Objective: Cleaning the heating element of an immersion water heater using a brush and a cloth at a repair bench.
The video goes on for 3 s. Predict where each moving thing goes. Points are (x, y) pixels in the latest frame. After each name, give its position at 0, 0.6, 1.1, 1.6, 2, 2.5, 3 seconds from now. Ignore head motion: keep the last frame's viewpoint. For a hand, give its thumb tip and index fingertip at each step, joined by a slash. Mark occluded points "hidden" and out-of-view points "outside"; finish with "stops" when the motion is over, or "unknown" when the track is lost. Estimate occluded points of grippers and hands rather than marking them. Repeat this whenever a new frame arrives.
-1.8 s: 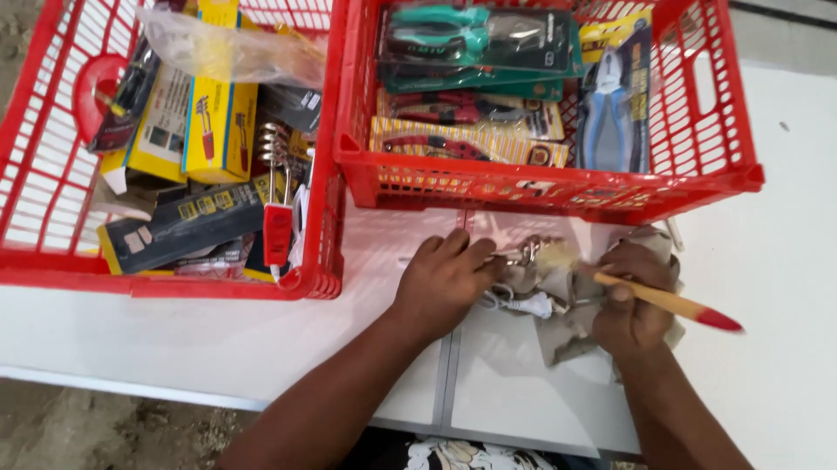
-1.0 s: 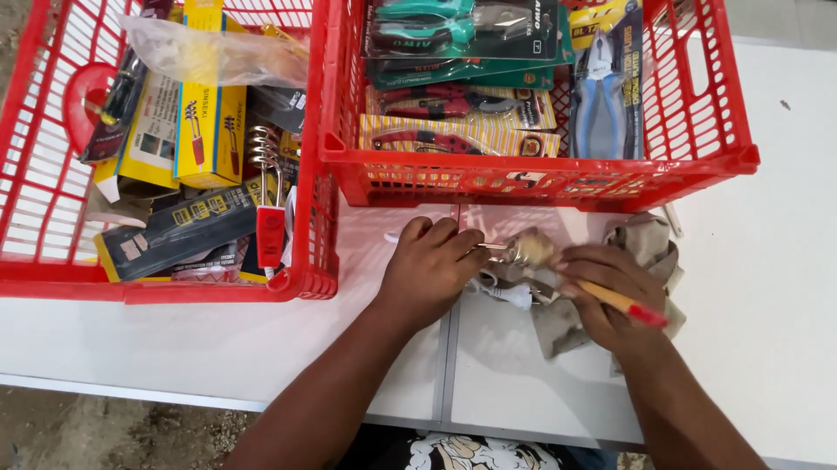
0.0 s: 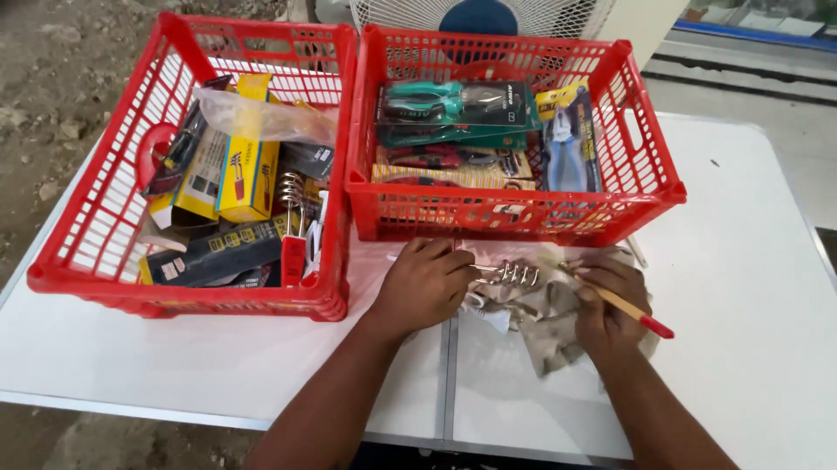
wooden paintbrush with red tip: (607, 295) (578, 295) (589, 277) (577, 284) (587, 283) (588, 288) (534, 293)
left hand: (471, 275)/(474, 276) (466, 285)/(473, 282) (467, 287)/(474, 283) (466, 287)/(474, 281) (468, 287)/(477, 283) (467, 286)/(475, 280) (480, 292)/(481, 284)
right hand: (575, 293)/(572, 273) (564, 294)/(553, 288) (567, 274)/(562, 268) (559, 285)/(556, 282) (567, 281)/(559, 273) (568, 285)/(565, 269) (540, 300)/(523, 270)

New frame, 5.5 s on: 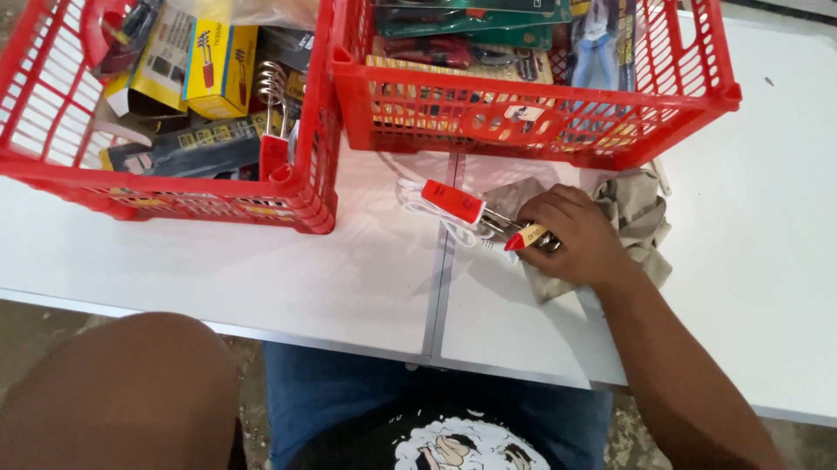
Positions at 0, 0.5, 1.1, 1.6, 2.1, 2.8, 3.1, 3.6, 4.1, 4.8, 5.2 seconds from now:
immersion heater with red handle and white cord: (492, 219) (490, 215) (496, 208) (502, 217) (480, 186) (454, 144) (454, 151) (448, 142) (461, 150) (450, 139) (458, 138)
wooden paintbrush with red tip: (535, 234) (533, 228) (544, 222) (543, 223) (665, 189) (593, 177) (562, 198) (541, 208) (555, 210) (579, 205) (606, 223)
right hand: (509, 244)/(520, 223) (505, 238)/(518, 217) (516, 228)/(526, 204) (520, 218)/(528, 199) (672, 181)/(644, 164) (580, 167)/(586, 156) (543, 206)/(549, 171) (522, 212)/(521, 186) (534, 216)/(536, 184) (561, 204)/(559, 177) (577, 193)/(562, 183)

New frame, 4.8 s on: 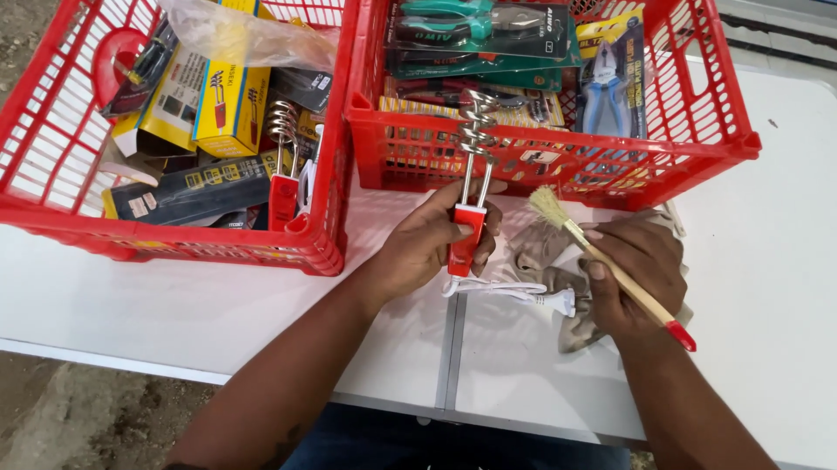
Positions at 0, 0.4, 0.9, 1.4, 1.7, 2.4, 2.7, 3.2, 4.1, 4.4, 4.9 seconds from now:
immersion heater with red handle and white cord: (473, 193) (484, 195) (536, 220) (541, 237) (539, 237) (536, 206) (544, 215) (556, 233) (504, 188) (496, 186) (495, 192)
wooden paintbrush with red tip: (611, 266) (642, 288) (572, 268) (577, 287) (579, 290) (573, 272) (568, 272) (578, 270) (679, 272) (719, 227) (739, 202)
left hand: (470, 232)/(497, 184) (486, 223)/(509, 185) (509, 240)/(534, 203) (539, 275)/(547, 235) (540, 277)/(542, 236) (513, 238)/(538, 210) (509, 237)/(528, 210) (525, 254)/(535, 225) (472, 209)/(477, 183) (446, 192)/(471, 169) (446, 192)/(469, 175)
right hand: (592, 264)/(587, 235) (611, 255)/(592, 242) (515, 255)/(519, 242) (517, 275)/(520, 250) (517, 272)/(518, 252) (535, 259)/(519, 234) (525, 270)/(526, 239) (527, 258)/(538, 251) (717, 270)/(649, 241) (775, 212)/(726, 213) (724, 200)/(727, 214)

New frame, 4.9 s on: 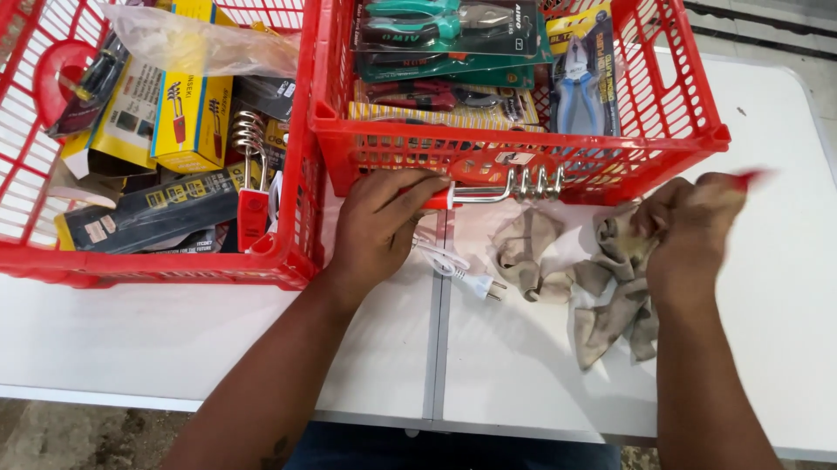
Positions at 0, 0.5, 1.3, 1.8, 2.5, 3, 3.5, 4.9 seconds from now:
immersion heater with red handle and white cord: (471, 195) (471, 195) (494, 229) (517, 254) (527, 288) (531, 290) (506, 254) (476, 241)
wooden paintbrush with red tip: (713, 192) (623, 194) (560, 229) (545, 249) (535, 269) (550, 278) (557, 263) (504, 248)
left hand: (421, 197)/(443, 178) (415, 197)/(444, 181) (440, 209)/(470, 209) (468, 238)/(495, 229) (481, 265)/(505, 285) (491, 273)/(506, 290) (463, 247)/(470, 212) (457, 262)/(456, 227)
right hand: (698, 190)/(702, 204) (637, 195)/(629, 173) (599, 244)/(617, 217) (648, 267)/(649, 219) (531, 284)/(528, 260) (594, 241)/(574, 250) (678, 282)/(611, 226) (539, 267)/(533, 227)

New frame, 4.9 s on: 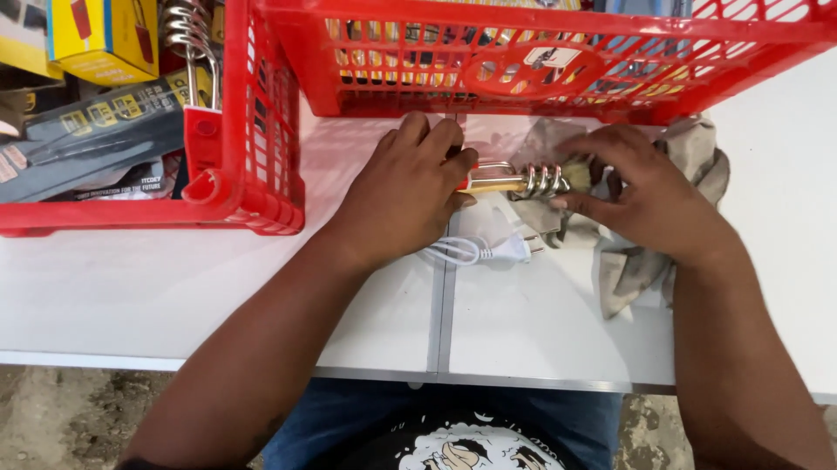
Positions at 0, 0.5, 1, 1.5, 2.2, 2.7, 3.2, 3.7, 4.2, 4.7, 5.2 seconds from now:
immersion heater with red handle and white cord: (489, 175) (481, 143) (485, 149) (496, 180) (486, 170) (466, 176) (467, 174) (478, 210) (506, 226) (489, 221) (503, 226)
wooden paintbrush with red tip: (523, 183) (525, 121) (532, 122) (545, 162) (544, 151) (511, 155) (510, 150) (484, 219) (518, 235) (521, 220) (543, 224)
crumpled grey-beige cloth: (628, 242) (628, 242) (628, 242) (628, 242) (628, 242) (628, 242) (606, 172) (521, 196) (560, 205) (601, 188) (595, 200)
left hand: (465, 200)/(465, 157) (483, 171)/(466, 150) (488, 176)/(478, 153) (486, 207)/(499, 164) (486, 208)/(493, 156) (500, 203)/(487, 192) (503, 195)/(477, 202) (506, 245)/(499, 223) (533, 275)/(520, 249) (518, 268)/(494, 245) (524, 236)/(528, 237)
right hand: (564, 206)/(560, 156) (534, 269)/(502, 250) (496, 272)/(514, 226) (523, 241)/(520, 236) (514, 217)/(554, 233) (600, 193)/(611, 174) (656, 196)/(675, 135) (508, 229)/(511, 182) (568, 193)/(585, 179) (673, 156)/(645, 123) (615, 167)/(625, 215)

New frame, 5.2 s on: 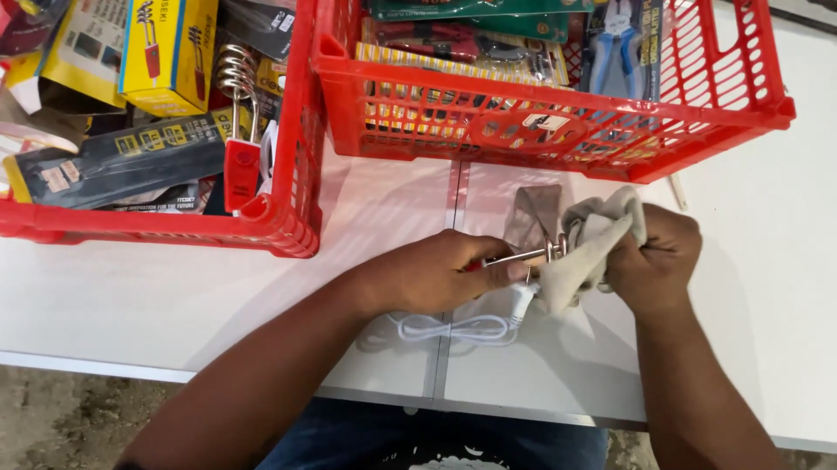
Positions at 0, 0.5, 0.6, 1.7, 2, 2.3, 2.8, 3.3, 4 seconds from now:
immersion heater with red handle and white cord: (505, 260) (477, 234) (477, 212) (473, 189) (469, 180) (456, 176) (471, 188) (481, 188) (508, 212)
wooden paintbrush with red tip: (539, 261) (600, 215) (616, 180) (547, 264) (637, 243) (739, 256) (635, 235) (635, 214) (654, 273)
crumpled grey-beige cloth: (586, 242) (637, 228) (657, 213) (639, 233) (608, 259) (658, 275) (595, 273) stops
left hand: (525, 268)/(525, 272) (502, 244)/(465, 259) (486, 228)/(468, 238) (486, 211)/(476, 186) (482, 199)/(471, 176) (472, 187)/(459, 179) (485, 208)/(466, 189) (483, 217)/(485, 180) (497, 245)/(507, 206)
right hand: (602, 216)/(610, 257) (707, 154)/(701, 195) (738, 136)/(729, 180) (549, 278)/(545, 252) (625, 240)/(630, 225) (828, 245)/(793, 242) (618, 238)/(679, 215) (606, 235)/(618, 210) (621, 255)/(618, 239)

